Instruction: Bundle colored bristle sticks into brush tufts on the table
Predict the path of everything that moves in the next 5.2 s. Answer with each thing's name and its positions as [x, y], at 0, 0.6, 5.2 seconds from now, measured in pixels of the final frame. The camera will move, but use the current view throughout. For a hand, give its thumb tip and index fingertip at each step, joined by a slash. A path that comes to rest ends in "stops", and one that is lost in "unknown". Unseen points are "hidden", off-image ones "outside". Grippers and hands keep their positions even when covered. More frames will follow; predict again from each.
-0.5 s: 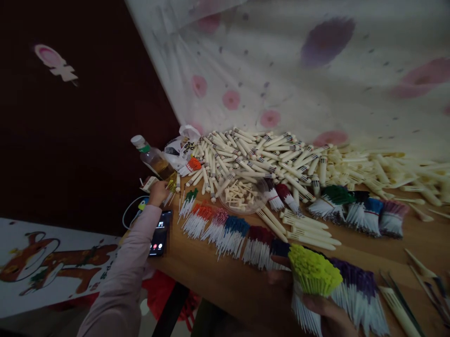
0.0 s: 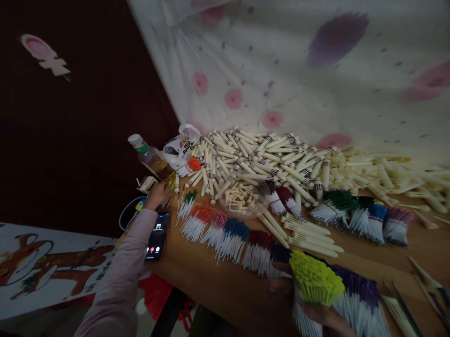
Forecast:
large bundle of yellow-tipped bristle sticks: [314, 289] [304, 288] hidden
right hand: [304, 302]/[280, 269] [295, 306]/[272, 274] unknown

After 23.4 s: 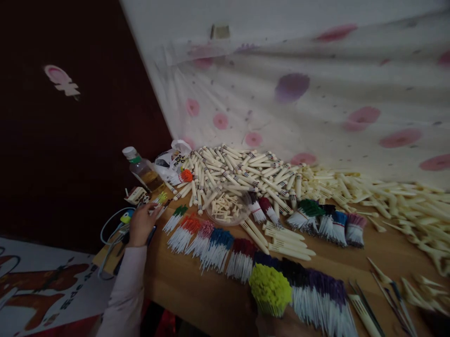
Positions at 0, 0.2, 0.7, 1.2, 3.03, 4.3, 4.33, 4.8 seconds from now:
large bundle of yellow-tipped bristle sticks: [270, 292] [261, 289] [259, 296] [262, 302] [258, 288] [254, 288] [253, 286] [251, 295]
small bunch of yellow-tipped bristle sticks: hidden hidden hidden hidden hidden [234, 307] [232, 307] [184, 296]
left hand: [160, 207]/[159, 207] [184, 230]/[188, 229] [256, 303]/[241, 265] [249, 292]/[237, 265] [242, 270]/[243, 262] [247, 300]/[241, 301] [250, 304]/[242, 304] [161, 261]/[169, 290]
right hand: [259, 322]/[252, 293] [250, 312]/[244, 298] [242, 313]/[238, 287] [253, 305]/[246, 287] [251, 279]/[251, 269] [238, 277]/[231, 279] [237, 277]/[231, 279] [234, 290]/[234, 296]

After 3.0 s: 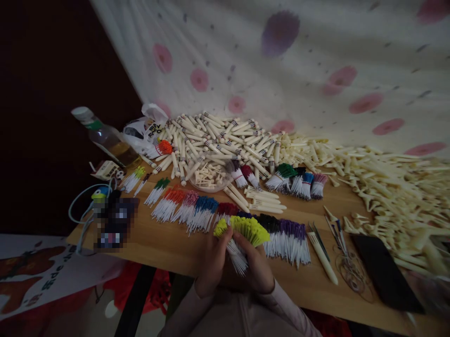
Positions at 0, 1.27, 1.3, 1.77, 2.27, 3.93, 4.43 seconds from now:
small bunch of yellow-tipped bristle sticks: hidden [220, 254] [218, 255] [171, 250] [132, 164] hidden [133, 178]
left hand: [227, 226]/[228, 221] [232, 246]/[226, 249] [234, 248]/[227, 251] [140, 220]/[155, 247] [145, 152]/[141, 159] [145, 167]/[138, 163] [135, 165]/[132, 162]
right hand: [235, 231]/[234, 224] [223, 231]/[217, 234] [222, 231]/[217, 234] [220, 241]/[220, 247] [226, 236]/[227, 234] unknown

